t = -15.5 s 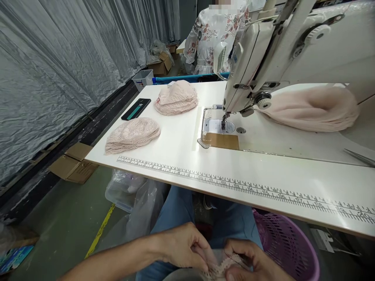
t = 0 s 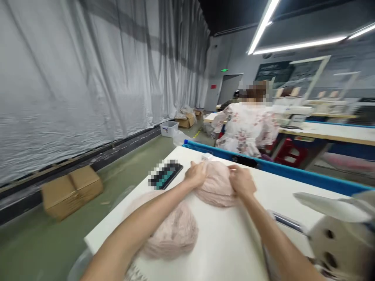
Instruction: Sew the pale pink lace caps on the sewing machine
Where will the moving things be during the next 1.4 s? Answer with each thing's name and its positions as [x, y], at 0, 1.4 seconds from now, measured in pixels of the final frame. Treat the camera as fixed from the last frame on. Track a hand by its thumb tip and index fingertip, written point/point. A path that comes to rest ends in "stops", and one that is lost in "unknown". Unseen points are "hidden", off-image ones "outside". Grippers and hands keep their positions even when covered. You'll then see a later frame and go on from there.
pale pink lace cap: [217, 179] [209, 185]
pale pink lace cap piece: [169, 223] [145, 228]
left hand: [210, 165]/[208, 165] [179, 246]/[179, 254]
right hand: [230, 166]/[232, 164] [194, 248]/[198, 253]

